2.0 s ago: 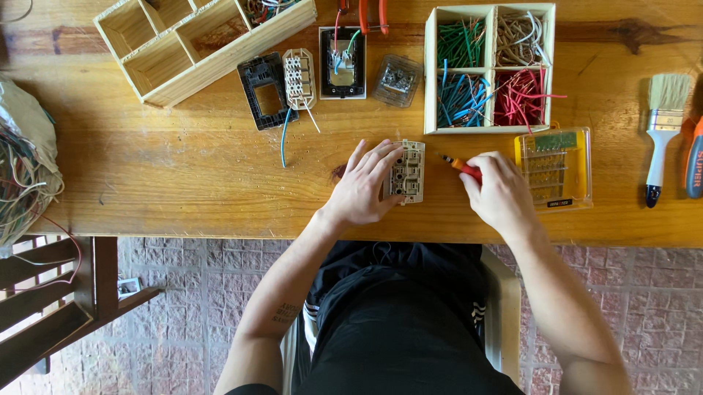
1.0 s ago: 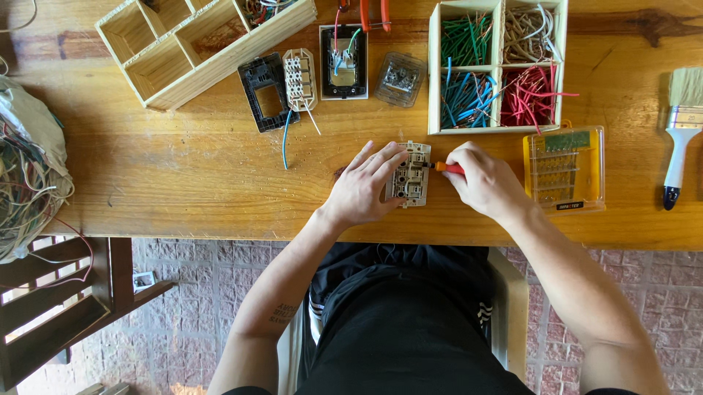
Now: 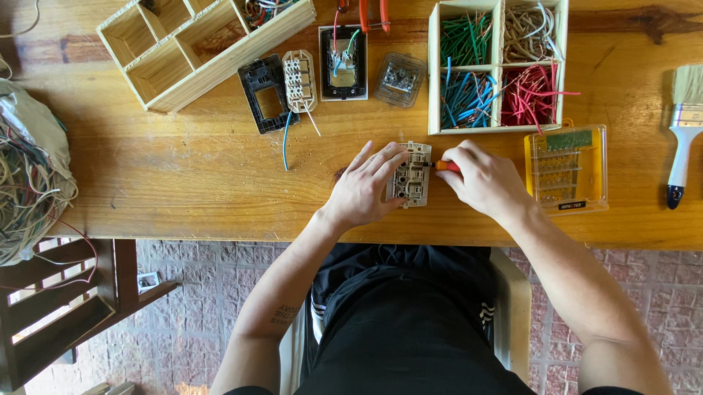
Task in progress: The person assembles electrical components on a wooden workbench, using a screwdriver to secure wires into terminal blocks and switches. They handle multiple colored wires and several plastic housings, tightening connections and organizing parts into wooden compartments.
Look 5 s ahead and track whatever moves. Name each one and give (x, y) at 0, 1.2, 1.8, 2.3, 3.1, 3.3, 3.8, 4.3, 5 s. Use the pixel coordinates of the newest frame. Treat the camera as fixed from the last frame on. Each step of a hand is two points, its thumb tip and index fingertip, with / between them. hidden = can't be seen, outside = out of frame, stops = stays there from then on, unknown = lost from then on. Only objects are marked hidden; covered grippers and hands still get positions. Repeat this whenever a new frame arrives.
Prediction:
small red-orange screwdriver: (447, 166) (452, 168) (460, 185) (467, 201) (467, 201) (467, 201) (467, 201) (467, 201) (453, 188)
right hand: (442, 175)/(444, 159) (446, 172)/(450, 160) (424, 168)/(415, 169) (415, 167)/(414, 172) (417, 167)/(420, 169) (416, 169)/(418, 171) (416, 174)/(421, 174) (433, 173)/(435, 161) (452, 195)/(454, 182)

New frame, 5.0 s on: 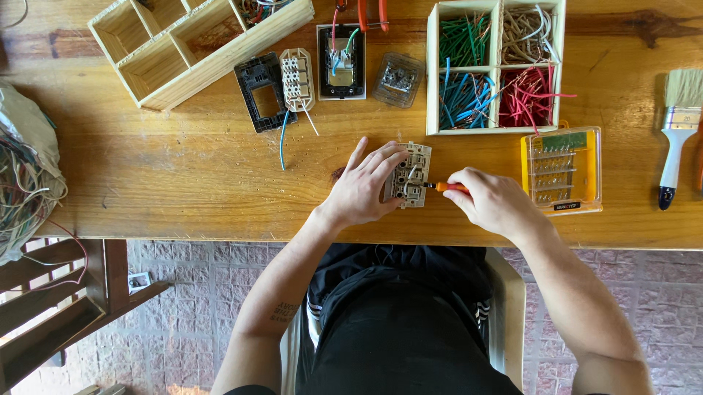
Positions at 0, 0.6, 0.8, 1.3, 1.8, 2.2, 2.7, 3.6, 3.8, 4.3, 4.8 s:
small red-orange screwdriver: (451, 188) (449, 183) (447, 180) (446, 182) (445, 181) (443, 181) (447, 181) (441, 180) (443, 180) (442, 180) (433, 179)
right hand: (450, 194)/(452, 182) (445, 188)/(448, 176) (443, 188)/(446, 177) (441, 186)/(442, 174) (435, 184)/(449, 174) (438, 186)/(446, 177) (438, 189)/(445, 172) (435, 185)/(438, 177) (434, 188)/(436, 170) (432, 188)/(436, 170) (430, 183)/(431, 174)

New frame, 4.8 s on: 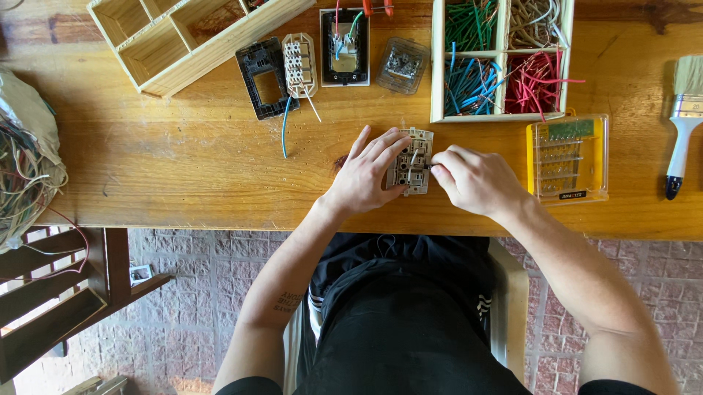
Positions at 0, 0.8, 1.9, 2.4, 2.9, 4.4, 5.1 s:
small red-orange screwdriver: (437, 167) hidden (449, 190) (449, 190) (469, 169) (441, 179) (441, 176)
short white wire: (413, 162) (413, 163) (435, 124) (541, 13) hidden hidden hidden
right hand: (434, 171)/(435, 162) (435, 168)/(436, 170) (430, 128)/(431, 127) (545, 33)/(545, 18) (460, 179)/(472, 178) (438, 184)/(443, 174) (440, 180)/(444, 171)

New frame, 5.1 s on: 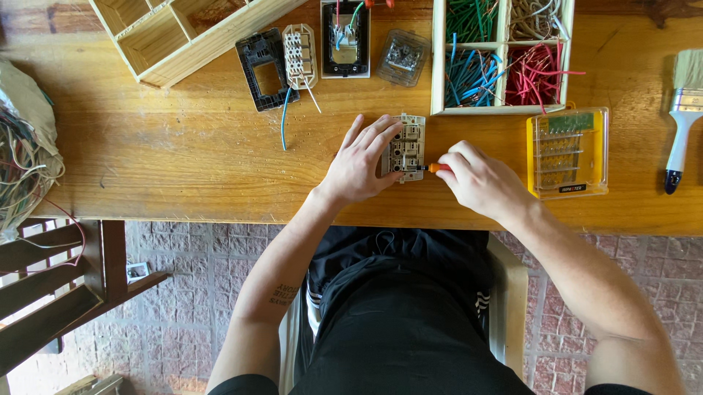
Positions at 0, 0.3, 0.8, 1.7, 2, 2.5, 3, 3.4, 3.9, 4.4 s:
small red-orange screwdriver: (442, 168) (439, 167) (443, 167) (439, 167) (441, 169) (465, 158) (475, 159) stops
off-white triple socket block: (404, 148) (406, 149) (407, 148) (407, 148) (406, 148) (407, 148) (404, 146) (407, 149) (407, 149) (385, 119)
short white wire: (404, 161) (404, 161) (404, 161) (404, 161) (404, 161) (404, 161) (480, 74) outside hidden hidden
left hand: (400, 178)/(401, 125) (400, 177)/(401, 124) (402, 177)/(403, 124) (403, 179)/(403, 124) (402, 180)/(402, 125) (404, 179)/(403, 125) (399, 178)/(402, 125) (405, 174)/(402, 125) (403, 175)/(400, 123) (389, 144)/(379, 84)
right hand: (441, 172)/(445, 163) (438, 172)/(441, 164) (439, 176)/(442, 160) (435, 170)/(439, 165) (433, 179)/(436, 163) (459, 160)/(461, 149) (413, 151)/(424, 162) outside/(563, 37) (429, 50)/(434, 57) (415, 80)/(410, 36)

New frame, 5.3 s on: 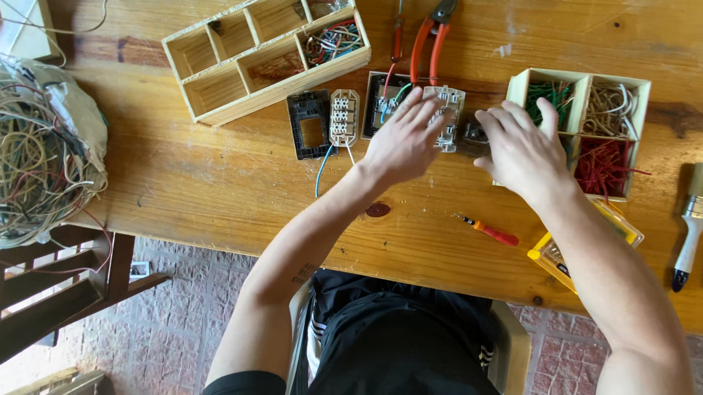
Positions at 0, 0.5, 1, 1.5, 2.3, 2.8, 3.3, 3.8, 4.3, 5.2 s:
small red-orange screwdriver: (490, 232) (484, 231) (484, 229) (477, 237) (472, 226) (467, 224) (465, 225) (468, 224) (512, 196) (467, 222)
black switch plate with white rim and wires: (387, 104) (388, 111) (383, 159) (423, 225) (432, 225) stops
short green wire: (402, 91) (402, 91) (395, 145) (438, 228) (448, 222) (448, 222) (448, 222) (448, 222) (448, 222) (441, 222)
left hand: (433, 148)/(446, 114) (387, 118)/(382, 75) (383, 162)/(377, 147) (413, 235)/(419, 217) (429, 236)/(433, 217) stops
right hand: (480, 166)/(487, 126) (467, 243)/(473, 219) (485, 243)/(486, 228) (479, 248)/(479, 231) (473, 235)/(474, 223) (470, 232)/(471, 224) (465, 234)/(469, 225) (467, 231)/(473, 227) (513, 191)/(511, 185) (454, 222)/(455, 214)

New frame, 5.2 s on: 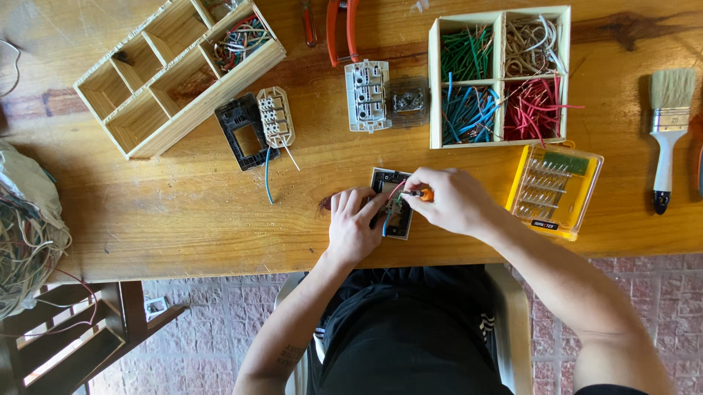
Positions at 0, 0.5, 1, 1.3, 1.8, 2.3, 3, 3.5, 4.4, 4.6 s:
small red-orange screwdriver: (425, 194) (462, 168) (501, 90) (469, 189) (443, 212) (451, 218) (426, 201) (425, 197) stops
short green wire: (397, 201) (440, 166) (484, 67) hidden hidden hidden hidden hidden hidden hidden
left hand: (386, 214)/(387, 197) (386, 211)/(387, 195) (392, 214)/(387, 188) (386, 213)/(385, 193) (382, 221)/(366, 195) (359, 241)/(359, 202) (384, 211)/(377, 187) (391, 208)/(379, 193) stops
right hand: (404, 199)/(405, 190) (423, 173)/(425, 162) (477, 101)/(496, 82) (453, 195)/(452, 172) (440, 218)/(439, 206) (447, 225)/(447, 211) (425, 206)/(425, 195) (422, 203)/(422, 189) stops

